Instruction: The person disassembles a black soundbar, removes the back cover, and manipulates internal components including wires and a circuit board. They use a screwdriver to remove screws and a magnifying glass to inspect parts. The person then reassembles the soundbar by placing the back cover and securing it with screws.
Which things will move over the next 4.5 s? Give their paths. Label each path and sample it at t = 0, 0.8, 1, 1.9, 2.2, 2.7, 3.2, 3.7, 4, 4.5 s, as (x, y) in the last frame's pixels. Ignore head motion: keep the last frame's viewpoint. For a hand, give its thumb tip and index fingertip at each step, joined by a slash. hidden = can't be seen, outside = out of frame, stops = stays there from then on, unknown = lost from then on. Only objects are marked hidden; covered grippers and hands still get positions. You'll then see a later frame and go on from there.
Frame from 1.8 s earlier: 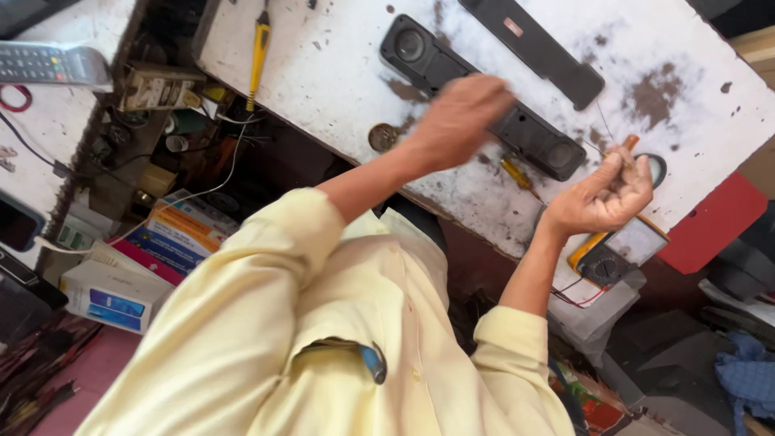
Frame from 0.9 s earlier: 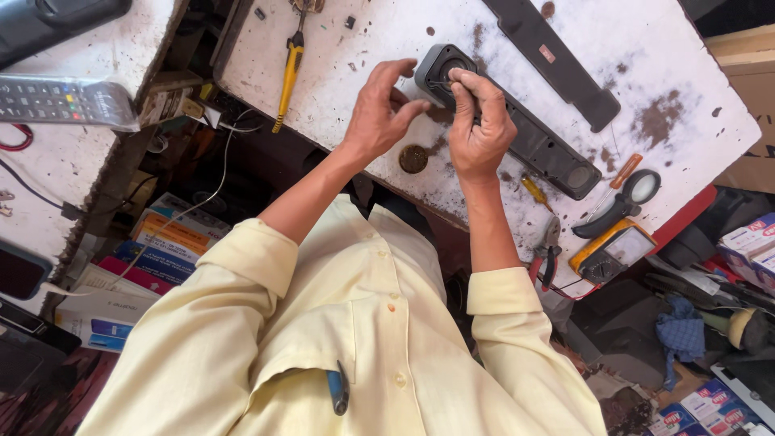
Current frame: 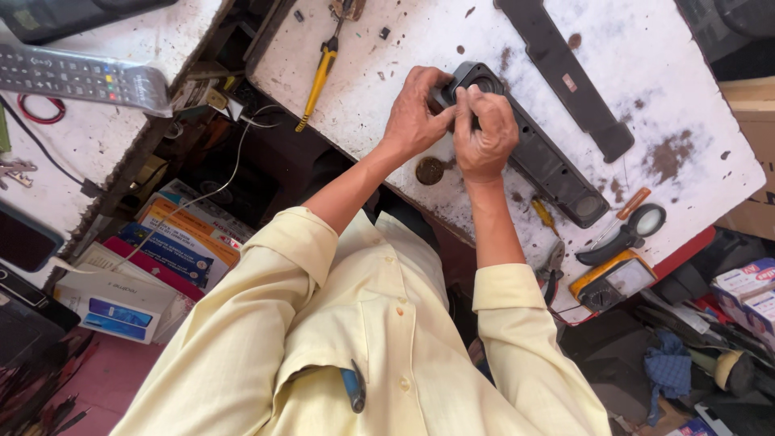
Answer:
black soundbar body with two speakers: (527, 145) (531, 153) (531, 153) (537, 158) (540, 153) (535, 151) (535, 154) (536, 157) (535, 148) (539, 156)
left hand: (457, 108)/(447, 79) (455, 109)/(450, 85) (455, 110)/(449, 85) (452, 104)/(447, 86) (449, 99)/(441, 86) (451, 101)/(441, 90) (447, 100)/(442, 90) (453, 104)/(445, 91) (445, 109)/(437, 83) (378, 51)/(377, 59)
right hand: (459, 96)/(465, 90) (455, 99)/(468, 107) (457, 101)/(465, 105) (459, 99)/(469, 114) (459, 99)/(466, 105) (464, 102)/(474, 109) (457, 93)/(468, 99) (458, 95)/(467, 109) (487, 103)/(493, 100) (534, 161)/(533, 154)

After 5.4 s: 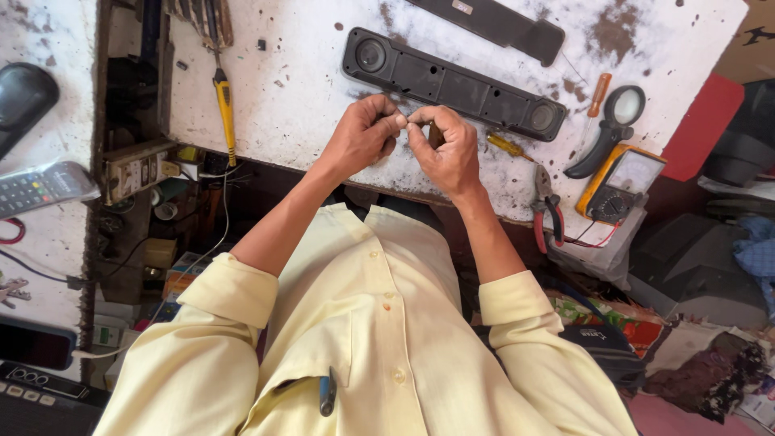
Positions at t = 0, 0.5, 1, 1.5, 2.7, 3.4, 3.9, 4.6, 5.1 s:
small screwdriver with dark amber handle: (429, 128) (376, 36) (375, 29) (374, 20) hidden hidden hidden hidden hidden
left hand: (400, 117)/(396, 123) (337, 91)/(328, 82) (348, 67)/(330, 35) (355, 55)/(344, 24) (348, 56)/(336, 31) stops
right hand: (411, 126)/(414, 122) (366, 33)/(367, 31) (364, 26)/(365, 11) (373, 17)/(374, 7) (340, 31)/(340, 17) (346, 31)/(336, 2) (346, 26)/(344, 8) (338, 27)/(345, 30) (338, 24)/(348, 31)

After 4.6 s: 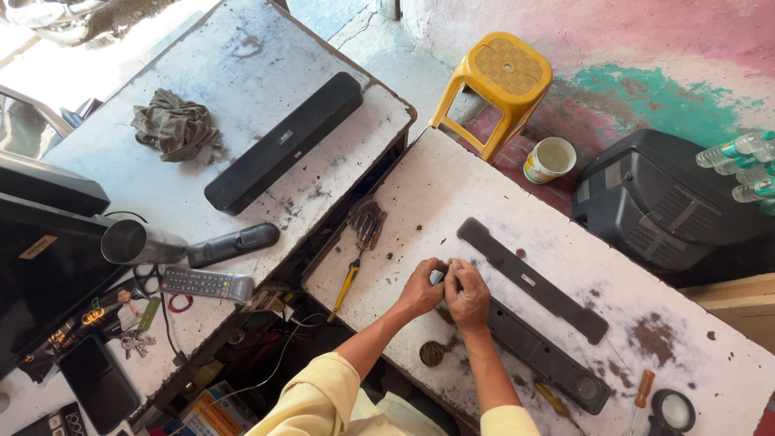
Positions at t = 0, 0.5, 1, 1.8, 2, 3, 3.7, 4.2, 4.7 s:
black soundbar body with two speakers: (522, 339) (521, 340) (522, 339) (524, 342) (523, 341) (521, 340) (510, 350) (511, 336) (505, 330)
left hand: (446, 281)/(444, 268) (446, 283)/(444, 268) (448, 282)/(444, 268) (449, 284)/(445, 270) (449, 284)/(446, 270) (447, 282)/(445, 269) (442, 292)/(440, 277) (442, 285)/(442, 275) (421, 294)/(417, 285)

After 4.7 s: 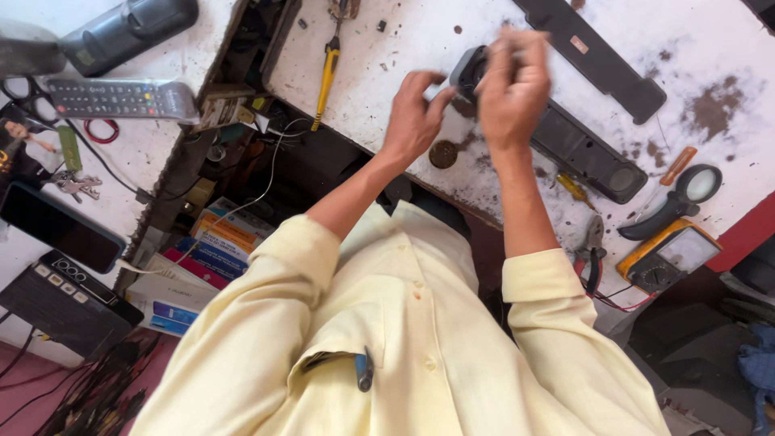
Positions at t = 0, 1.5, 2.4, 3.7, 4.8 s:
black soundbar body with two speakers: (551, 131) (577, 145) stops
small screwdriver with dark amber handle: hidden (632, 227) (658, 233) (642, 230) hidden
left hand: (448, 93)/(442, 80) (539, 179)/(541, 178) (537, 183)/(543, 181) (537, 167)/(593, 142) (539, 161)/(590, 133)
right hand: (497, 48)/(494, 43) (632, 217)/(635, 216) (662, 234)/(670, 230) (642, 229)/(649, 225) (638, 220)/(645, 222)

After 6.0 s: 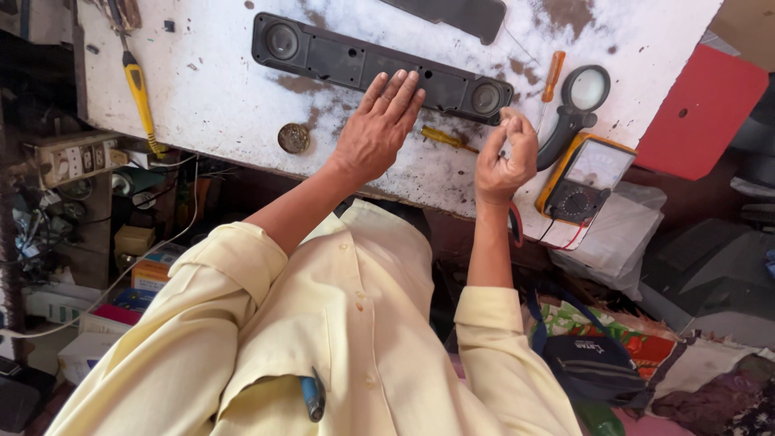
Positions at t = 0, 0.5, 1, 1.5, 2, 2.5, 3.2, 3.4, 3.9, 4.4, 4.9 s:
left hand: (397, 123)/(420, 87) (397, 121)/(417, 86) (394, 121)/(413, 87) (393, 121)/(412, 87) (391, 121)/(411, 87) (398, 120)/(411, 88) (396, 122)/(411, 89) (398, 120)/(412, 87) (394, 119)/(410, 85) (394, 125)/(410, 87) (283, 164)/(291, 148)
right hand: (506, 118)/(509, 128) (504, 119)/(509, 130) (501, 113)/(505, 128) (498, 113)/(504, 129) (496, 116)/(503, 129) (494, 124)/(500, 133) (496, 116)/(504, 131) (495, 123)/(502, 132) (495, 120)/(500, 132) (500, 119)/(503, 129) (262, 74)/(260, 69)

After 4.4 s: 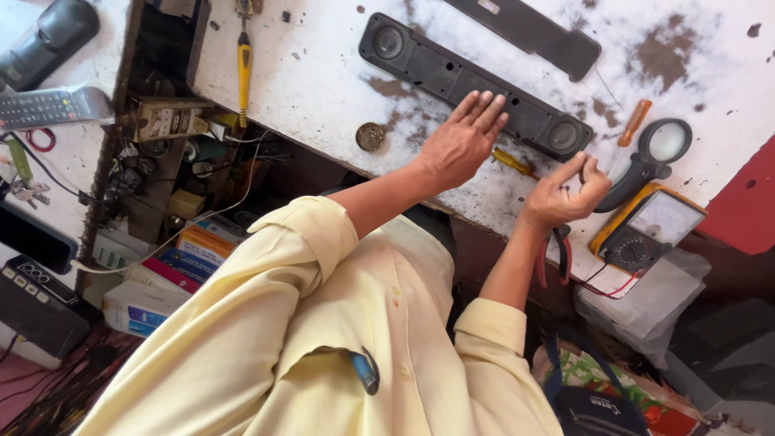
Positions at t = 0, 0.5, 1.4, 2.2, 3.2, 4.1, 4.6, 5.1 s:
small screwdriver with dark amber handle: hidden hidden hidden (376, 100) (521, 127) (534, 128) (523, 116) hidden
left hand: (475, 143)/(500, 111) (366, 157)/(377, 143) (240, 142)/(252, 132) (312, 141)/(328, 134) (396, 155)/(411, 152) (390, 151)/(406, 148) (377, 150)/(391, 147) (336, 150)/(346, 140)
right hand: (584, 158)/(584, 167) (374, 72)/(374, 67) (288, 54)/(291, 51) (365, 96)/(369, 99) (513, 115)/(509, 119) (522, 121)/(526, 114) (524, 113)/(527, 106) (499, 107)/(506, 87)

